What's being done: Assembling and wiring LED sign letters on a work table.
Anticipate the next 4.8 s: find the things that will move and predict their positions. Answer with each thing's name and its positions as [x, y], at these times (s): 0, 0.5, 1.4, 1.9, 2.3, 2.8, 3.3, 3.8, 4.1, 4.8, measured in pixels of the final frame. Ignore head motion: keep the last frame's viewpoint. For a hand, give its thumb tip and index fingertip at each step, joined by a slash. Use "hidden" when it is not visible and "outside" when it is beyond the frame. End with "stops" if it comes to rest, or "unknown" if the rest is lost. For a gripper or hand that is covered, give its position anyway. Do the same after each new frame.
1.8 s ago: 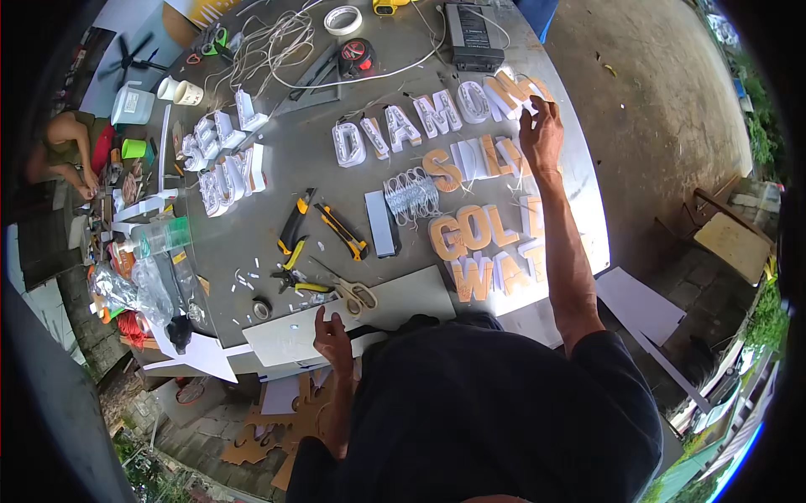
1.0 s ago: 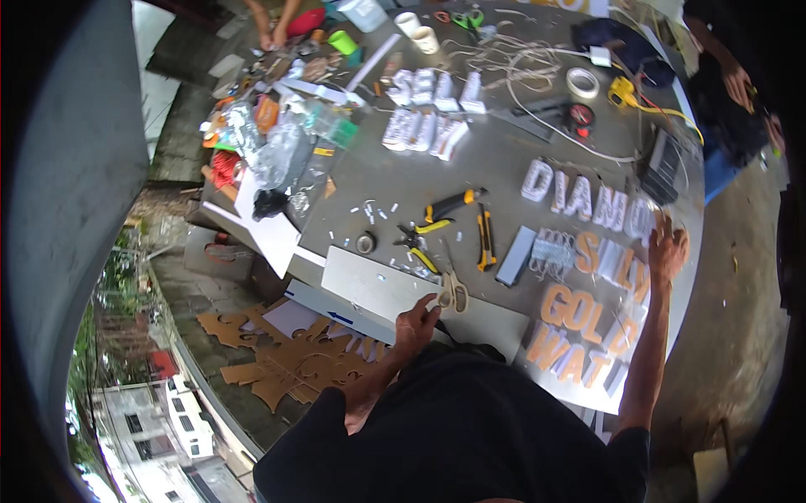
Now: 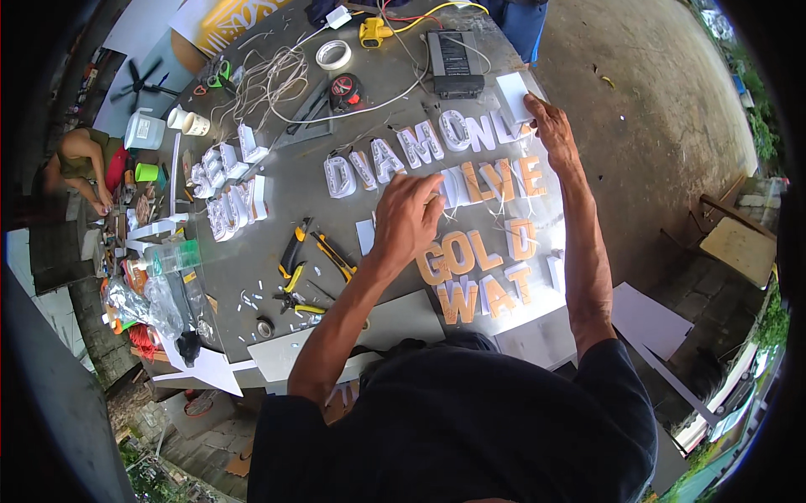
box letter N with brown face: [515, 97] [595, 158] [592, 154] [576, 159] [582, 161] [453, 264] [395, 320] [397, 309] [392, 313] [384, 313]
flat white letter N: [485, 132] hidden hidden hidden hidden [342, 321] [378, 347] [340, 345] [318, 342] [361, 385]
left hand: [440, 200]/[441, 177] [490, 135]/[487, 128] [492, 125]/[487, 116] [485, 150]/[480, 113] [513, 126]/[513, 113] [338, 305]/[339, 297] [378, 331]/[379, 324] [337, 329]/[341, 322] [311, 324]/[315, 318] [373, 375]/[376, 372]
right hand: [529, 97]/[522, 103] [613, 166]/[598, 170] [614, 163]/[598, 162] [598, 165]/[576, 174] [606, 170]/[582, 170] [478, 257]/[461, 263] [400, 325]/[404, 306] [397, 321]/[400, 305] [396, 325]/[398, 308] [363, 338]/[353, 323]

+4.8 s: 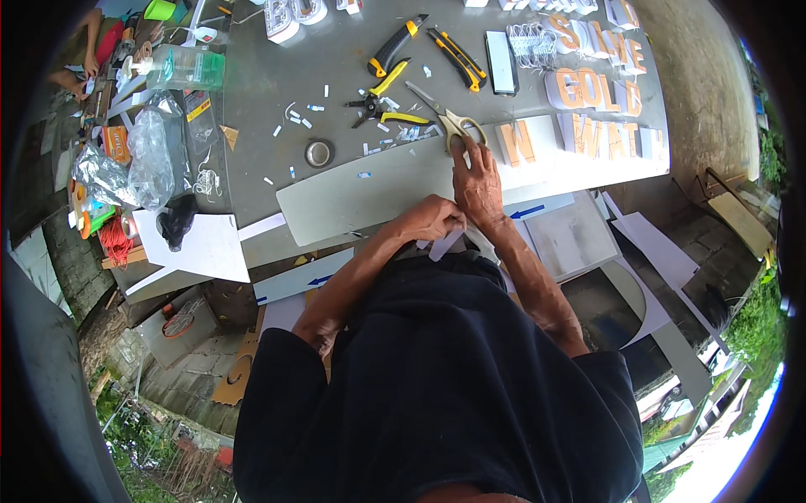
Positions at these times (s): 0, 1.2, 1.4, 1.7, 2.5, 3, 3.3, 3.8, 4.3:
flat white letter N: [442, 241] [428, 173] stops
short string of white LED modules: hidden hidden hidden hidden hidden hidden hidden [542, 59] [496, 92]
left hand: [460, 227]/[463, 225] [426, 156]/[420, 143] [416, 150]/[410, 140] [355, 174]/[350, 164] [374, 193]/[345, 178] [366, 191]/[343, 177] [362, 191]/[342, 178] [357, 190]/[340, 178] [427, 133]/[438, 132]
right hand: [459, 173]/[454, 149] [510, 132]/[516, 132] [515, 127]/[522, 128] [505, 102]/[509, 99] [480, 101]/[476, 102] [467, 109]/[464, 107] [505, 75]/[507, 73] [539, 39]/[541, 42] [505, 69]/[496, 68]

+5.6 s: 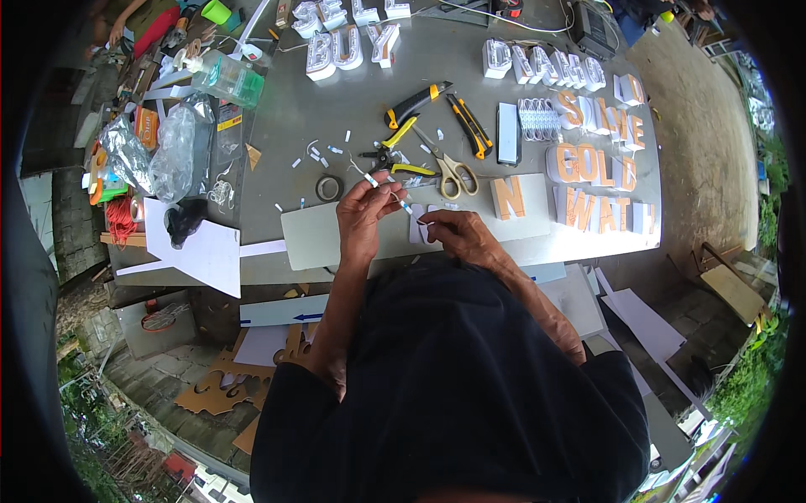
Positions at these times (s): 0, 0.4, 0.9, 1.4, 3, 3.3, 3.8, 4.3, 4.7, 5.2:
short string of white LED modules: [401, 201] [393, 194] [392, 201] [410, 233] [419, 231] stops
left hand: [385, 186]/[384, 173] [374, 177]/[378, 160] [368, 182]/[373, 167] [401, 205]/[408, 195] [423, 209]/[421, 204] stops
right hand: [434, 231]/[423, 223] [434, 225]/[424, 221] [442, 218]/[427, 222] [456, 252]/[447, 245] [421, 247]/[421, 247] [422, 245]/[424, 245] [425, 243]/[424, 240] [426, 241]/[424, 243] [430, 240]/[429, 244] [423, 243]/[427, 241]

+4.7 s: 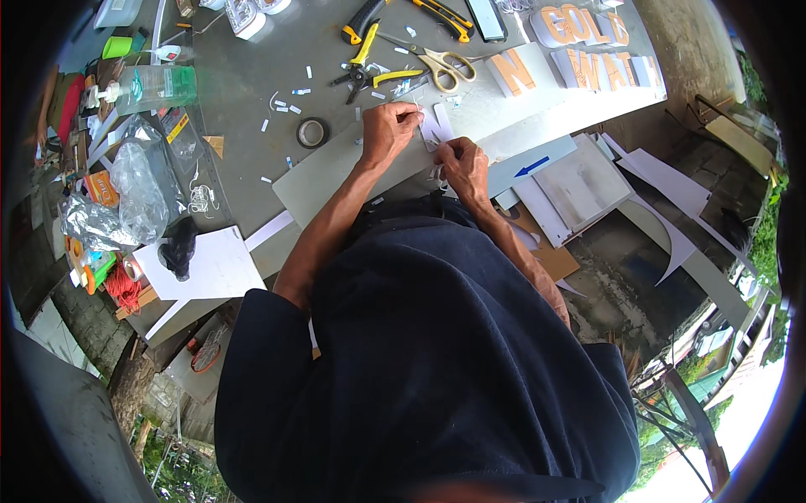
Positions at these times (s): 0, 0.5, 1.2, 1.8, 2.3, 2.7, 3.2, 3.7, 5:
short string of white LED modules: [428, 141] [431, 143] [430, 144] [435, 154] [436, 155] [436, 157] [436, 159] [433, 150] [441, 147]
left hand: [424, 118]/[421, 110] [427, 117]/[420, 109] [427, 118]/[421, 107] [419, 122]/[424, 113] [417, 121]/[437, 115] [420, 126]/[429, 117] [423, 141]/[431, 118] stops
right hand: [442, 146]/[442, 151] [438, 151]/[440, 148] [435, 140]/[439, 143] [435, 138]/[438, 147] [435, 138]/[439, 150] [435, 139]/[438, 148] [435, 137]/[437, 148] [435, 171]/[446, 166] [448, 134]/[449, 126]

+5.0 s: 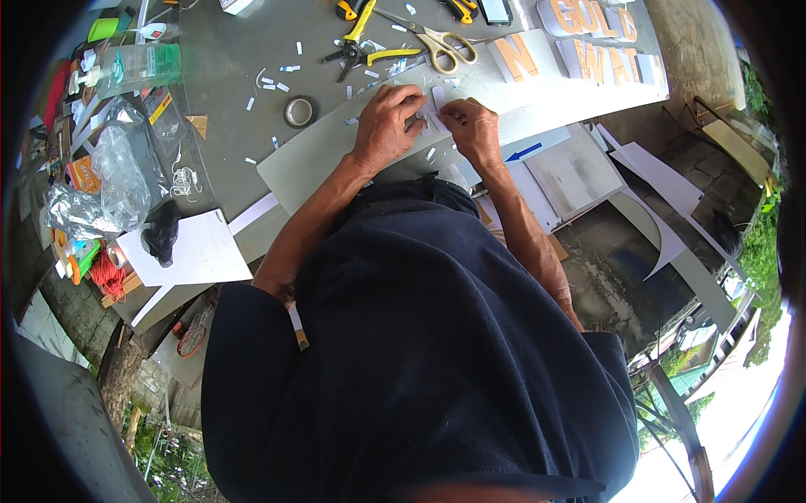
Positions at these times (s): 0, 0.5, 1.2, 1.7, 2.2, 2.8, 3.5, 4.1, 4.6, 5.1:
short string of white LED modules: [435, 130] [437, 131] [450, 135] [452, 132] [442, 119] [441, 116] [448, 114] [433, 104] [408, 124] [408, 136]
left hand: [419, 123]/[426, 100] [421, 123]/[432, 103] [422, 124]/[438, 117] [423, 124]/[439, 117] [424, 124]/[437, 119] [424, 125]/[439, 119] [419, 117]/[424, 90] [433, 90]/[430, 84] [406, 95]/[417, 102] [396, 104]/[410, 114]
right hand: [442, 117]/[444, 109] [442, 117]/[449, 116] [477, 121]/[484, 129] [473, 117]/[483, 109] [445, 99]/[450, 83] [444, 97]/[447, 79] [483, 105]/[483, 94] [444, 99]/[443, 84] [433, 110]/[432, 103] [436, 117]/[428, 109]

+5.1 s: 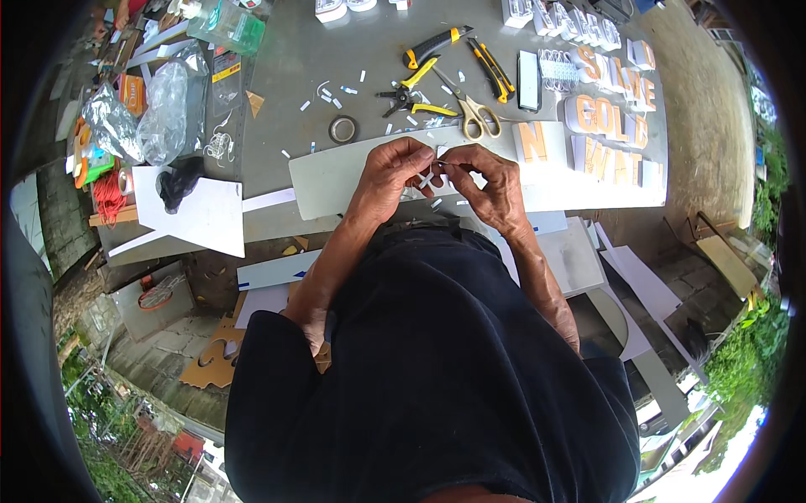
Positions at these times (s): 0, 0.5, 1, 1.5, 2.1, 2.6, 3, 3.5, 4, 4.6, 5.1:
short string of white LED modules: [427, 179] [440, 189] [449, 177] [454, 186] [384, 187] [395, 173] [399, 168] [405, 169] [407, 169] [410, 166] [474, 129]
left hand: [426, 150]/[433, 162] [438, 163]/[446, 169] [446, 160]/[451, 163] [452, 183]/[447, 179] [382, 154]/[383, 154] [398, 143]/[399, 143] [398, 148]/[397, 150] [401, 149]/[402, 149] [402, 150]/[401, 151] [411, 152]/[406, 148] [474, 118]/[473, 110]
right hand: [453, 171]/[449, 162] [462, 171]/[458, 161] [468, 165]/[460, 144] [468, 181]/[469, 177] [500, 114]/[499, 108] [531, 90]/[530, 86] [543, 95]/[542, 91] [542, 96]/[540, 93] [537, 94]/[535, 89] [483, 94]/[487, 99] [478, 133]/[476, 140]

